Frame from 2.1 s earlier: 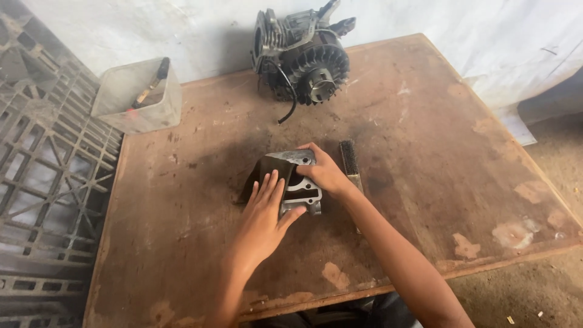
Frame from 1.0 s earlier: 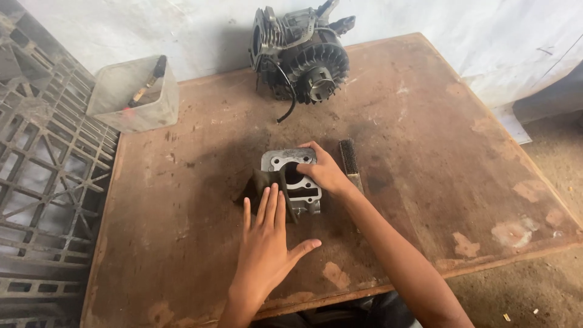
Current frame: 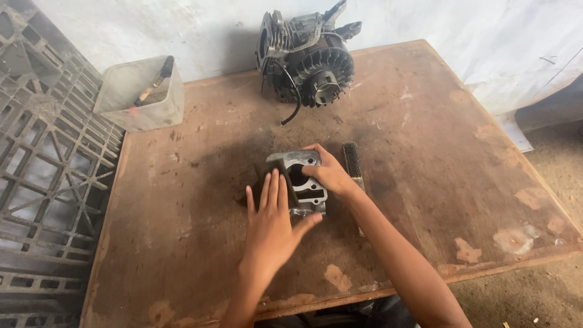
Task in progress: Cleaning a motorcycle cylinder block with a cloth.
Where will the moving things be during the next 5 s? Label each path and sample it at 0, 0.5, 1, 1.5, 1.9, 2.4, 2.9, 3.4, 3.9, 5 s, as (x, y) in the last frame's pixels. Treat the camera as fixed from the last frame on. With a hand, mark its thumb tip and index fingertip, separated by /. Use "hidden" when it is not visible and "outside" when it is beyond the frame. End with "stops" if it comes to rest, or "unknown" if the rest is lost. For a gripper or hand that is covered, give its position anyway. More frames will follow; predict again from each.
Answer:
dark olive cloth: (271, 180) (269, 167) (267, 167) (268, 171) (264, 190) (264, 188) (262, 190) (265, 189) (265, 181) (269, 168)
left hand: (324, 210)/(284, 179) (321, 199)/(281, 167) (317, 199)/(276, 166) (317, 205)/(277, 168) (325, 236)/(283, 194) (330, 240)/(284, 196) (325, 238)/(282, 197) (327, 241)/(280, 193) (328, 227)/(278, 184) (323, 199)/(280, 166)

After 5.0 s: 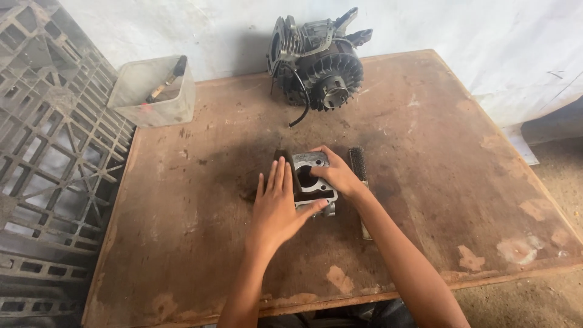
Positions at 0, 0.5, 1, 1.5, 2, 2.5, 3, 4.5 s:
dark olive cloth: (277, 168) (274, 169) (274, 180) (270, 186) (271, 191) (273, 190) (276, 181) (273, 183)
left hand: (329, 200)/(287, 167) (327, 202)/(284, 166) (330, 213)/(290, 177) (337, 225)/(292, 189) (335, 247)/(285, 199) (337, 250)/(291, 197) (331, 227)/(287, 182) (328, 229)/(284, 184)

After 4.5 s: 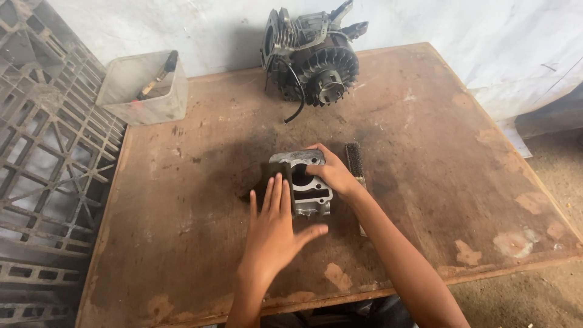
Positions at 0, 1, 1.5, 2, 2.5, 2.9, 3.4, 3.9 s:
dark olive cloth: (272, 180) (270, 191) (273, 182) (272, 167) (275, 163) (271, 184) (268, 188) (271, 178)
left hand: (328, 227)/(283, 181) (334, 248)/(288, 202) (333, 230)/(287, 189) (325, 206)/(281, 165) (323, 197)/(282, 161) (331, 233)/(284, 188) (330, 246)/(284, 201) (326, 216)/(284, 180)

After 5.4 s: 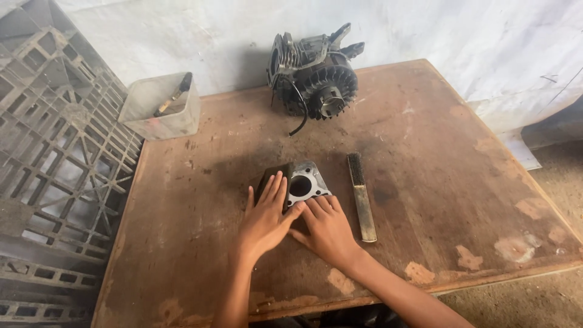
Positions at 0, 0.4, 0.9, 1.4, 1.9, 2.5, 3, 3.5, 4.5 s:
dark olive cloth: (273, 179) (272, 179) (267, 175) (269, 176) (273, 171) (275, 167) (270, 173) (270, 178) (268, 185)
left hand: (304, 202)/(283, 181) (311, 224)/(285, 184) (302, 206)/(276, 172) (302, 219)/(278, 179) (307, 198)/(281, 168) (309, 195)/(282, 166) (307, 209)/(276, 172) (310, 218)/(276, 181) (311, 228)/(278, 197)
right hand: (288, 225)/(302, 211) (298, 211)/(303, 210) (296, 219)/(303, 207) (300, 205)/(318, 206) (311, 195)/(325, 204) (316, 193)/(326, 201) (317, 197)/(325, 201) (321, 198)/(325, 201) (316, 193)/(326, 201)

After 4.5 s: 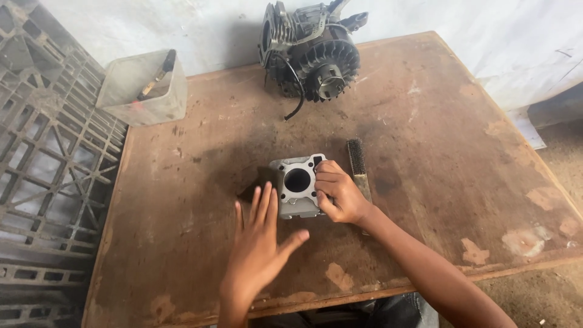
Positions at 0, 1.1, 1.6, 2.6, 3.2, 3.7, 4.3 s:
dark olive cloth: (261, 182) (267, 176) (266, 181) (269, 184) (270, 181) (269, 185) (273, 177)
left hand: (310, 229)/(274, 194) (306, 221)/(274, 181) (310, 229)/(275, 190) (333, 247)/(291, 200) (329, 242)/(287, 193) (327, 242)/(283, 198) (329, 225)/(285, 185)
right hand: (314, 190)/(326, 199) (310, 202)/(323, 199) (310, 200)/(321, 198) (304, 193)/(325, 197) (312, 196)/(320, 197) stops

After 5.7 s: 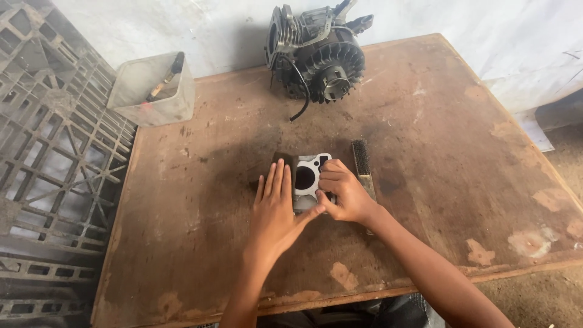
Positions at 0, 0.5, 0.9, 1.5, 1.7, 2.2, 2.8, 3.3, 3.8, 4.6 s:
left hand: (328, 204)/(288, 169) (322, 194)/(282, 163) (324, 214)/(284, 178) (323, 212)/(281, 175) (331, 207)/(285, 171) (319, 203)/(282, 167) (324, 200)/(287, 164) (325, 193)/(285, 160) (326, 192)/(283, 162) (333, 212)/(288, 182)

